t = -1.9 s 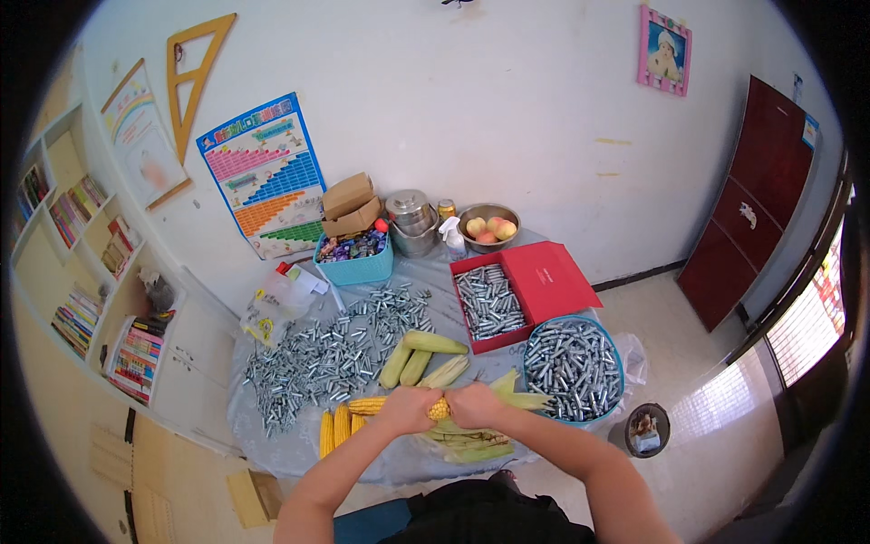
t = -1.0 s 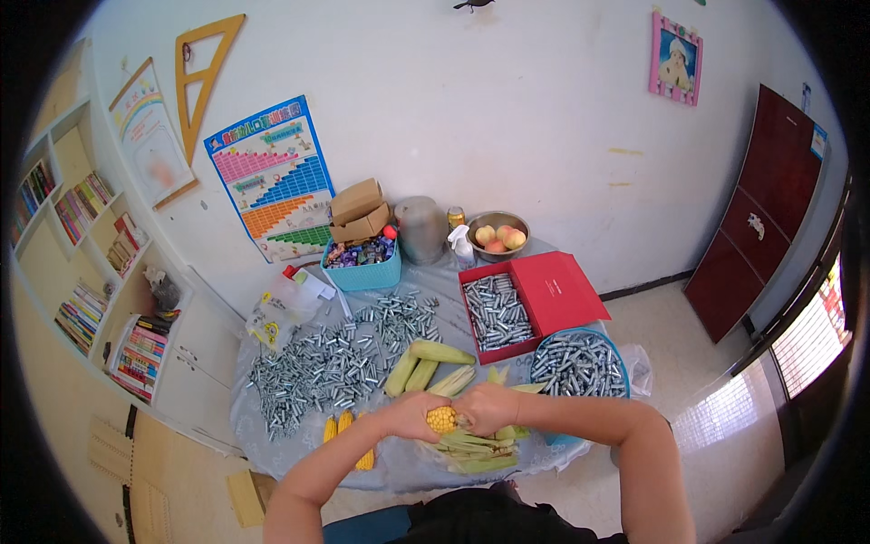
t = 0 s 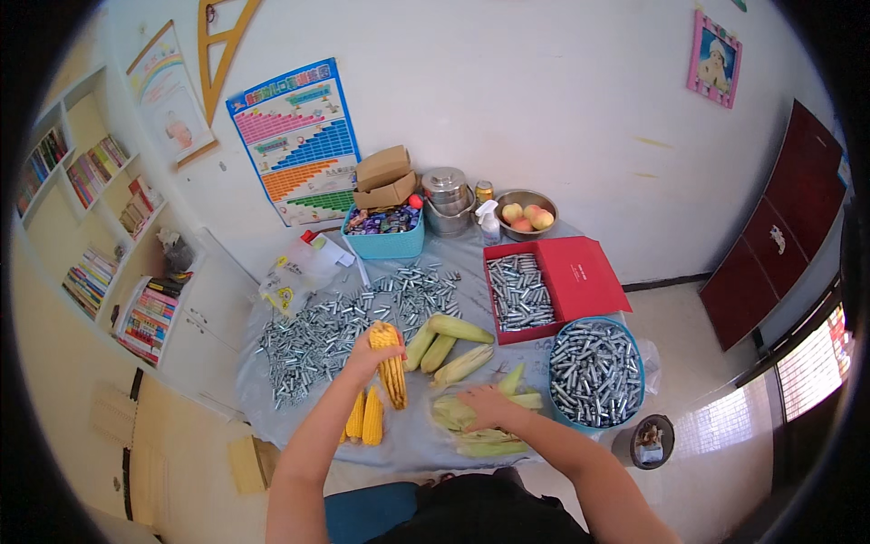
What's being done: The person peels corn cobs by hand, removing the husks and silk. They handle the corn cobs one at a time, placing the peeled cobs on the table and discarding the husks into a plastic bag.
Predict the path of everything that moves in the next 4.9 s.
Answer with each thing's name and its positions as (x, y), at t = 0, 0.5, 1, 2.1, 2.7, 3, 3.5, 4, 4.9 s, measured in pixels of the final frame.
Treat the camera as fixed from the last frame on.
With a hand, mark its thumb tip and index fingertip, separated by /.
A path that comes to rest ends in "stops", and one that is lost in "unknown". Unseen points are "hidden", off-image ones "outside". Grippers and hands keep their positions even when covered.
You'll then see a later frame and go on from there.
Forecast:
yellow corn cob: (389, 364) (401, 378) (410, 384) (422, 395) (428, 396) (430, 396) (430, 394) (427, 395) (422, 393)
green corn husks: (487, 416) (495, 435) stops
left hand: (400, 348)/(398, 338) (374, 342)/(380, 349) (377, 357)/(384, 357) (381, 367)/(394, 366) (395, 371)/(397, 369) (397, 373)/(401, 370) (388, 371)/(400, 369) (383, 373)/(399, 372) (371, 374)/(389, 369)
right hand: (466, 419)/(464, 399) (437, 415)/(440, 386) (457, 406)/(457, 394) (506, 389)/(498, 386) (482, 415)/(486, 413) (516, 379)/(517, 376) (484, 398)/(479, 387) (515, 377)/(511, 381) (493, 393)/(482, 400)

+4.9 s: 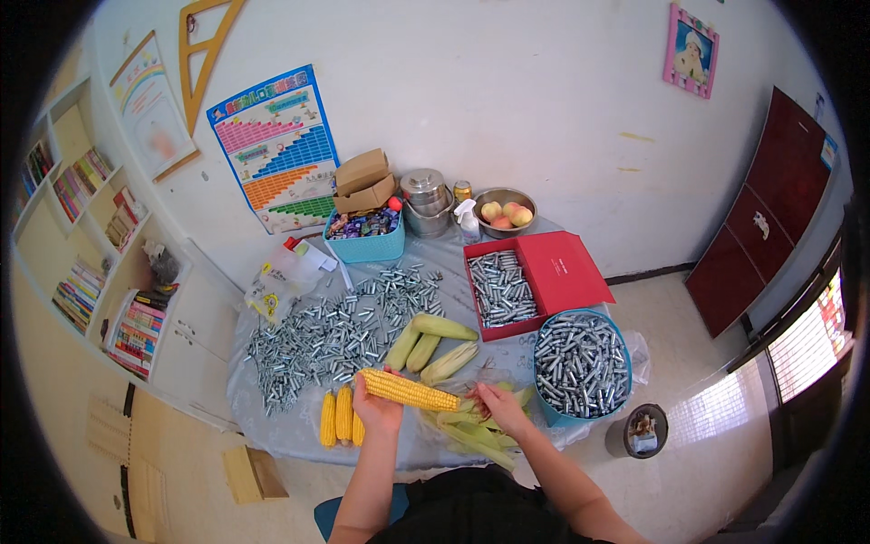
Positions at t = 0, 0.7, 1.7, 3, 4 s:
left hand: (356, 374)/(373, 369) (400, 377)/(394, 369) (377, 373)/(394, 370) (367, 373)/(387, 369) (380, 372)/(406, 365)
right hand: (478, 388)/(468, 396) (444, 429)/(459, 413) (502, 360)/(492, 364) (500, 376)/(502, 376) (456, 404)/(455, 405)

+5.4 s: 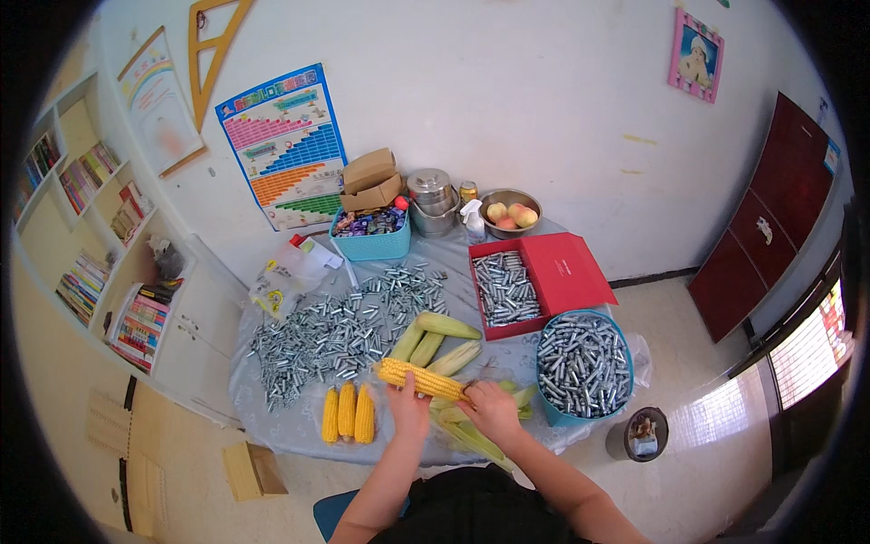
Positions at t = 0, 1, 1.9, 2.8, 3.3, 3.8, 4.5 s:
yellow corn cob: (421, 379) (429, 378) (344, 394) (349, 414) stops
green corn husks: (473, 427) (473, 427) (473, 427) (473, 427) (473, 427) (476, 423) (471, 406)
clear plastic bag: (453, 426) (453, 426) (453, 426) (453, 426) (451, 412) (451, 411) (443, 396)
left hand: (409, 374)/(400, 366) (404, 377)/(405, 373) (316, 388)/(324, 391) (342, 404)/(332, 397) (423, 402)/(421, 392) (428, 389)/(426, 387) (439, 415)/(437, 409)
right hand: (460, 403)/(468, 396) (471, 391)/(476, 389) (497, 383)/(492, 388) (495, 398)/(494, 400) (496, 393)/(497, 385) (480, 423)/(467, 408) (470, 417)/(460, 393)

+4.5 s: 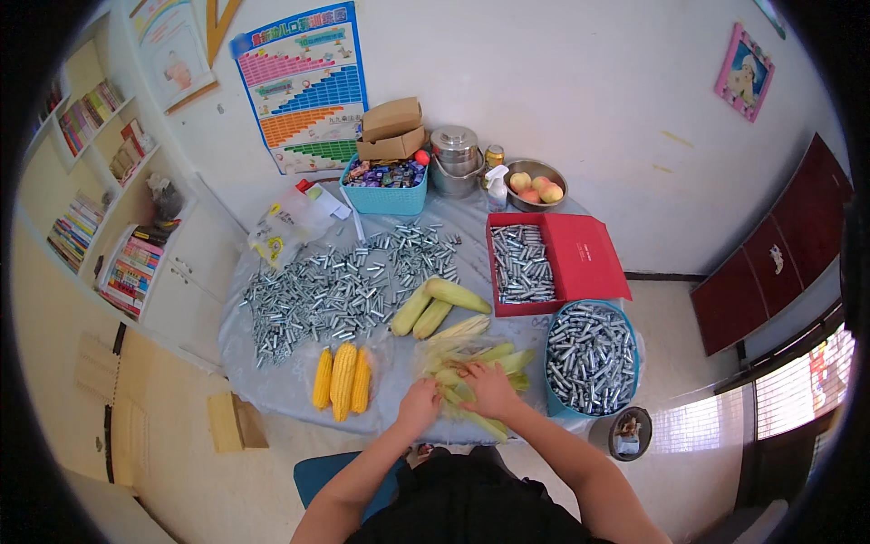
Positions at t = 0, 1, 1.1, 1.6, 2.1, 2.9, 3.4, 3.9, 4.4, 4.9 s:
clear plastic bag: (446, 371) (456, 368) (454, 369) (457, 380) (455, 374) (456, 382) (455, 374) (457, 373) (455, 373) (460, 382)
left hand: (439, 391)/(437, 384) (446, 398)/(456, 382) (451, 392)/(459, 376) (440, 372)/(440, 369) (474, 376)/(470, 369) (449, 370)/(448, 368) (478, 380)/(478, 377) (472, 381)/(471, 375) (477, 386)/(476, 381) (442, 383)/(443, 374)
right hand: (470, 396)/(463, 370) (465, 399)/(447, 383) (467, 402)/(448, 388) (479, 407)/(464, 386) (486, 370)/(469, 371) (515, 353)/(484, 353) (501, 353)/(471, 354) (508, 347)/(486, 349) (500, 345)/(483, 347) (470, 412)/(477, 408)

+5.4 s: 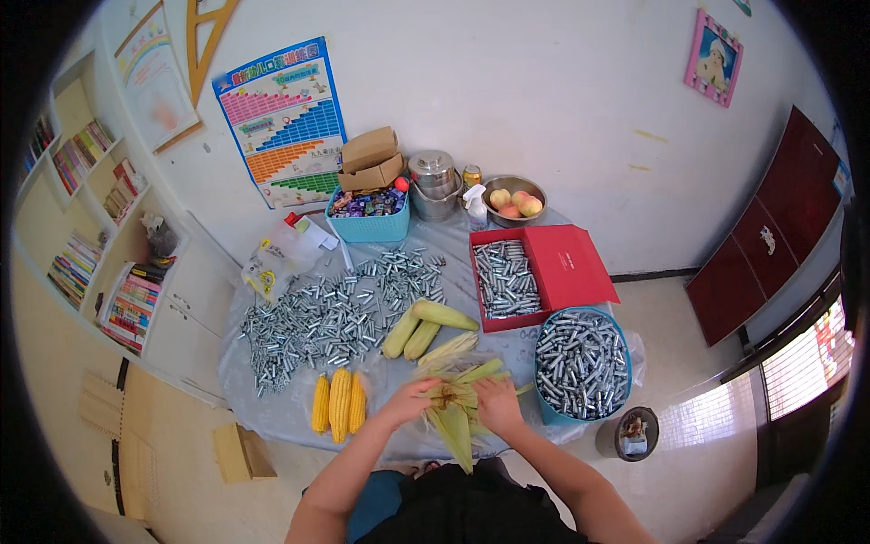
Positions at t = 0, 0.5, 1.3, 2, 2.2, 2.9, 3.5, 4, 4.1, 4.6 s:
green corn husks: (459, 404) (473, 399) (464, 399) (458, 397) (468, 392) (465, 397) (459, 389) stops
clear plastic bag: (449, 398) (449, 398) (446, 397) (442, 402) (447, 389) (457, 394) (457, 380) (475, 375) (474, 373) (465, 376)
left hand: (431, 402)/(441, 379) (429, 369)/(440, 368) (421, 406)/(418, 402) (433, 426)/(427, 427) (440, 435)/(436, 432) (418, 407)/(425, 395) (458, 408)/(450, 383) (456, 379)/(444, 356) (435, 363)/(426, 346) (409, 363)/(402, 344)
right hand: (480, 404)/(474, 379) (435, 410)/(436, 402) (457, 433)/(467, 412) (462, 404)/(462, 400) (439, 419)/(433, 408) (491, 378)/(498, 373) (486, 361)/(484, 347) (521, 339)/(526, 318) (526, 337)/(529, 319) (516, 349)/(516, 337)

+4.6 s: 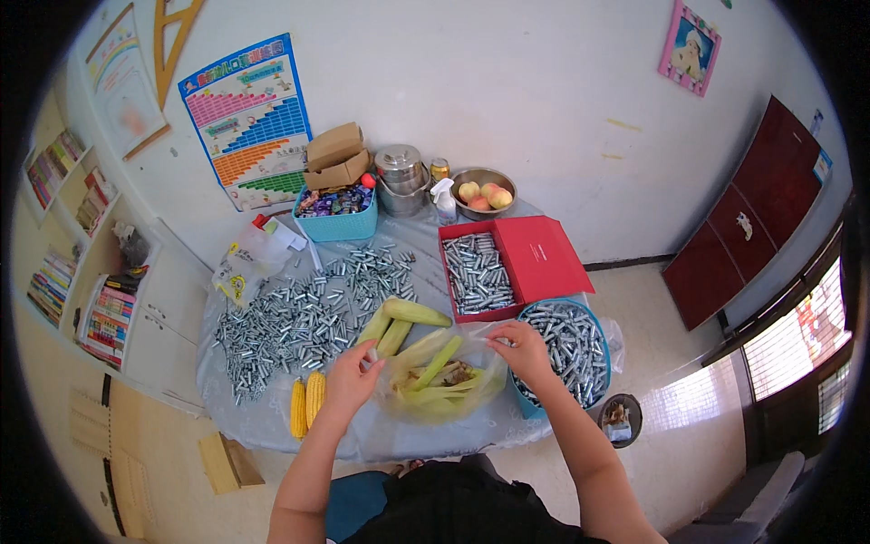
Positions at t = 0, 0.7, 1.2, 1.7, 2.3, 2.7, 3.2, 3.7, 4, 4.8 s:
green corn husks: (436, 382) (444, 400) (445, 394) (445, 396) (434, 400) (437, 401) (444, 401) (450, 394) stops
clear plastic bag: (439, 375) (434, 388) (436, 385) (444, 395) (445, 392) (447, 393) (442, 395) (446, 383) stops
left hand: (382, 364)/(374, 345) (436, 393)/(439, 379) (483, 380)/(479, 373) (422, 375)/(421, 374) (383, 338)/(418, 365) (420, 370)/(424, 368) (420, 384)/(422, 373) (442, 436)/(449, 425) (424, 411)/(435, 398) (413, 425)/(415, 405)
right hand: (491, 345)/(490, 334) (441, 372)/(434, 347) (466, 344)/(463, 329) (460, 357)/(461, 348) (455, 405)/(450, 385) (450, 385)/(451, 370) (468, 373)/(460, 368) (495, 390)/(490, 381) (499, 448)/(500, 439) (466, 426)/(465, 420)

